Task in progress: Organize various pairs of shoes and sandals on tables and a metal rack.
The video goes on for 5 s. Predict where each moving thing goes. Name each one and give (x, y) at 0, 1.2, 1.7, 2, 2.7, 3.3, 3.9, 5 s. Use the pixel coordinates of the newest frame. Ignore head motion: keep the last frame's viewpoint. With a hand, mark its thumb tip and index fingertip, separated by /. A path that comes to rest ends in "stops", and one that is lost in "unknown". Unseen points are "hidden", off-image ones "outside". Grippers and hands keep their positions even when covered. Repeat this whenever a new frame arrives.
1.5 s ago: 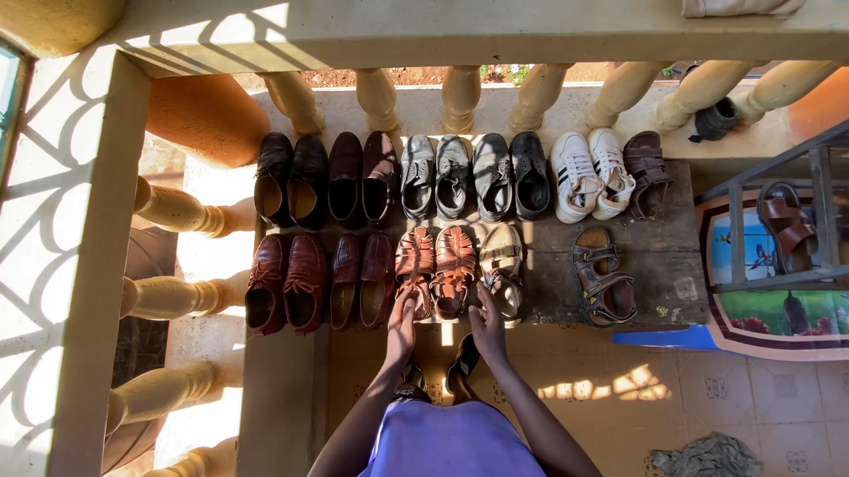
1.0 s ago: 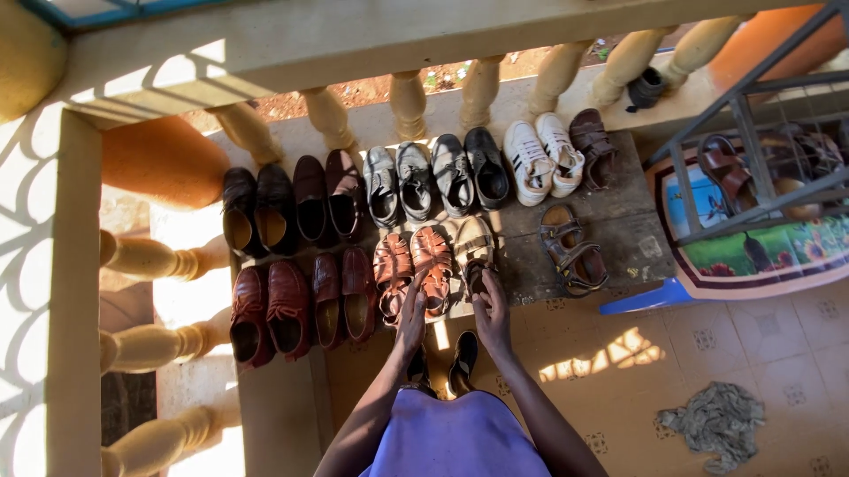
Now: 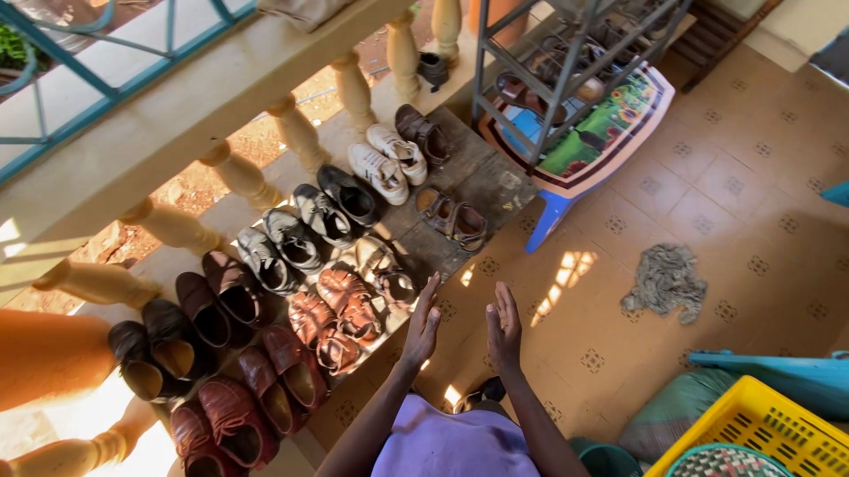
left hand: (437, 311)/(436, 276) (657, 256)/(649, 228) (676, 209)/(674, 188) (686, 197)/(685, 178) (756, 151)/(748, 133) (756, 93)/(743, 77) (726, 23)/(705, 14) (690, 13)/(657, 16)
right hand: (491, 307)/(503, 284) (662, 276)/(675, 259) (684, 239)/(701, 229) (697, 228)/(716, 218) (761, 184)/(777, 173) (755, 128)/(769, 115) (720, 67)/(728, 51) (678, 30)/(668, 16)

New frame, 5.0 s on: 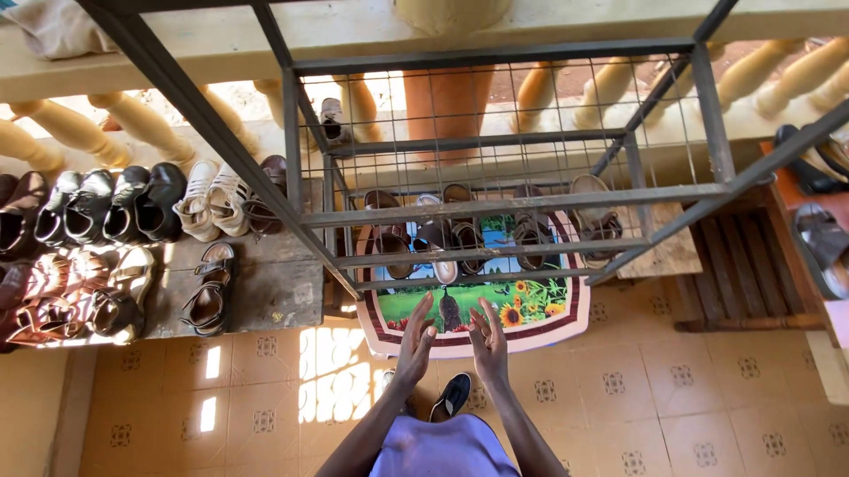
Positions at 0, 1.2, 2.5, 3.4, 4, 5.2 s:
brown cross-strap slide sandal: (435, 241) (435, 241) (426, 274) (446, 316) (480, 334) (593, 382)
left hand: (432, 328)/(430, 297) (423, 284)/(419, 271) (420, 287)/(414, 264) (438, 332)/(437, 303) (459, 362)/(462, 328) (572, 439)/(573, 400)
right hand: (472, 326)/(484, 300) (444, 302)/(447, 287) (439, 320)/(437, 309) (453, 359)/(459, 344) (480, 388)/(483, 376) (591, 456)/(592, 436)

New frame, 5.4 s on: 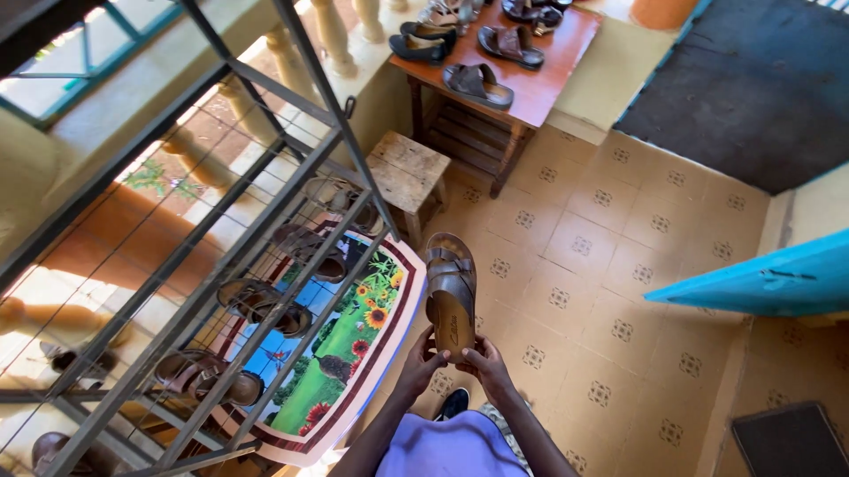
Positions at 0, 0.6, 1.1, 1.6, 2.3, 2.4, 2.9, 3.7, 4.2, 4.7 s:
brown cross-strap slide sandal: (451, 295) (509, 266) (526, 220) (566, 182) (622, 130) (620, 122) (602, 70) (589, 31) (580, 31) (558, 34)
left hand: (448, 351)/(436, 324) (498, 316)/(490, 293) (505, 265)/(504, 243) (548, 225)/(543, 207) (612, 173)/(596, 163) (614, 162)/(599, 153) (602, 107)/(585, 103) (602, 61)/(582, 63) (607, 55)/(582, 59) (589, 52)/(563, 59)
right hand: (465, 348)/(465, 334) (510, 317)/(515, 305) (517, 269)/(525, 261) (560, 227)/(564, 223) (628, 169)/(625, 167) (626, 161)/(624, 160) (612, 102)/(609, 105) (612, 52)/(604, 56) (614, 44)/(602, 51) (592, 47)/(581, 55)

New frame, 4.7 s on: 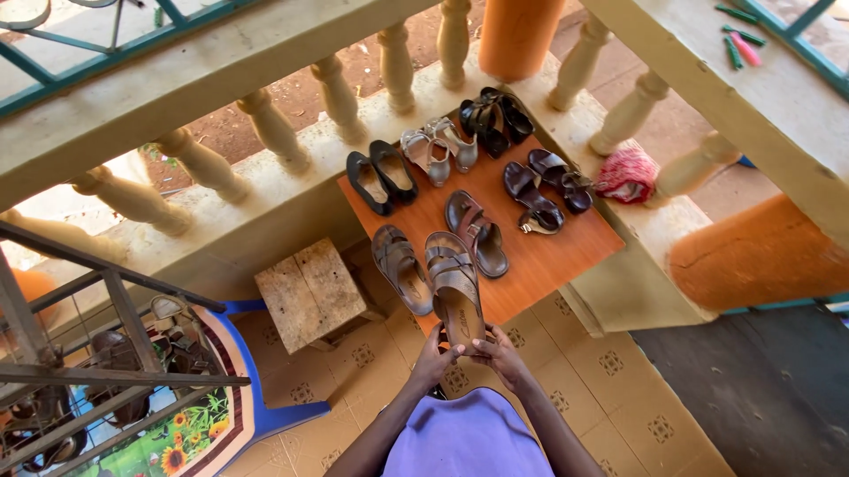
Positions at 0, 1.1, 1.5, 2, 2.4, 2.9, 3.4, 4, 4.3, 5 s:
brown cross-strap slide sandal: (454, 290) (460, 249) (461, 252) (461, 247) (459, 240) (458, 239) (441, 237) stops
left hand: (464, 346)/(450, 320) (481, 279)/(460, 271) (481, 280)/(462, 273) (479, 279)/(463, 277) (485, 276)/(469, 271) (489, 275)/(472, 273) (476, 281)/(455, 274) (445, 304)/(425, 298) (411, 344)/(390, 336) outside/(332, 467)
right hand: (474, 339)/(477, 325) (489, 277)/(486, 268) (488, 276)/(487, 270) (487, 271)/(485, 265) (486, 266)/(481, 263) (486, 268)/(491, 255) (485, 263)/(481, 249) (456, 288)/(440, 271) (426, 319)/(404, 304) (367, 431)/(341, 416)

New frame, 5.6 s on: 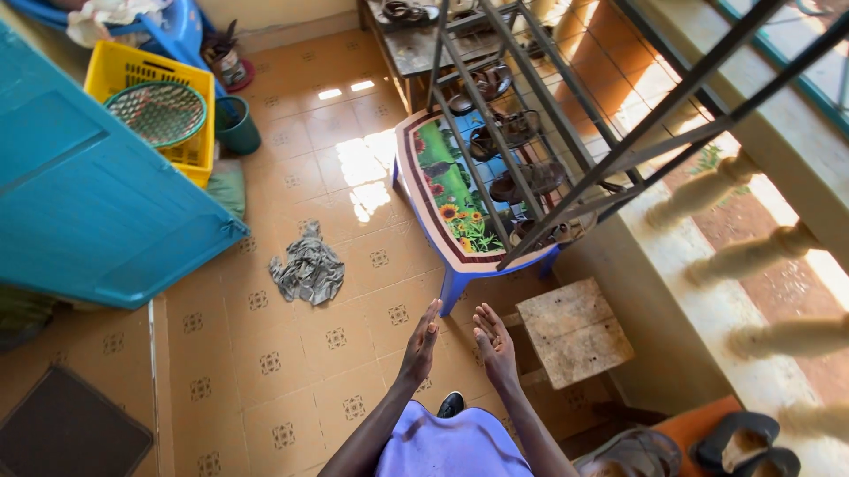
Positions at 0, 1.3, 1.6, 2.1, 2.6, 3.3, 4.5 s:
left hand: (433, 325)/(435, 301) (355, 223)/(364, 209) (360, 203)/(369, 192) (384, 163)/(391, 156) (406, 142)/(415, 139) (430, 128)/(444, 132) (488, 189)/(492, 194)
right hand: (477, 332)/(484, 305) (401, 233)/(409, 212) (403, 214)/(412, 196) (415, 173)/(424, 158) (435, 159)/(446, 146) (450, 156)/(469, 155) (481, 187)/(502, 193)

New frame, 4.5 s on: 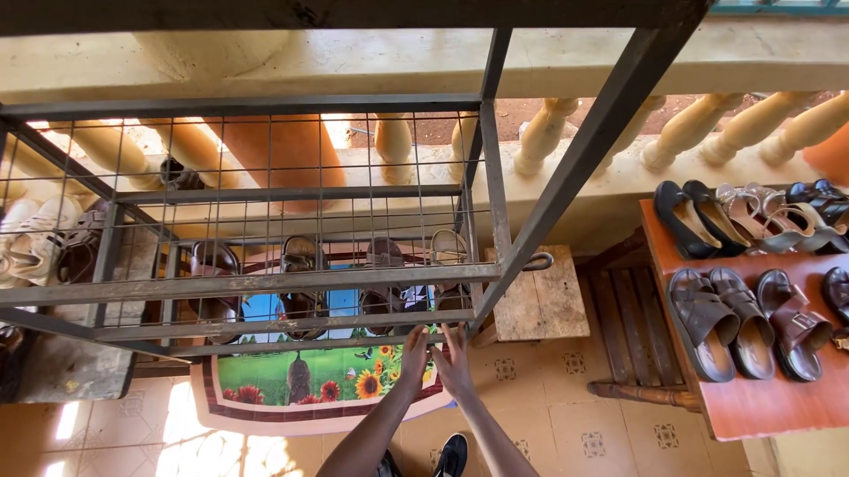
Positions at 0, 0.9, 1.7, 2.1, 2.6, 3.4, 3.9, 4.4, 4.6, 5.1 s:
tan sandal with dark ankle strap: (451, 274) (440, 289) (444, 376) (436, 387) (425, 405) (315, 448) outside outside outside outside
left hand: (425, 332)/(424, 325) (423, 336)/(422, 330) (422, 426)/(414, 399) (423, 456)/(406, 418) (422, 469)/(388, 433) outside outside outside outside outside
right hand: (432, 347)/(444, 321) (433, 353)/(441, 332) (444, 404)/(469, 371) (449, 432)/(460, 390) (450, 449)/(444, 408) (347, 474)/(347, 435) outside outside outside outside

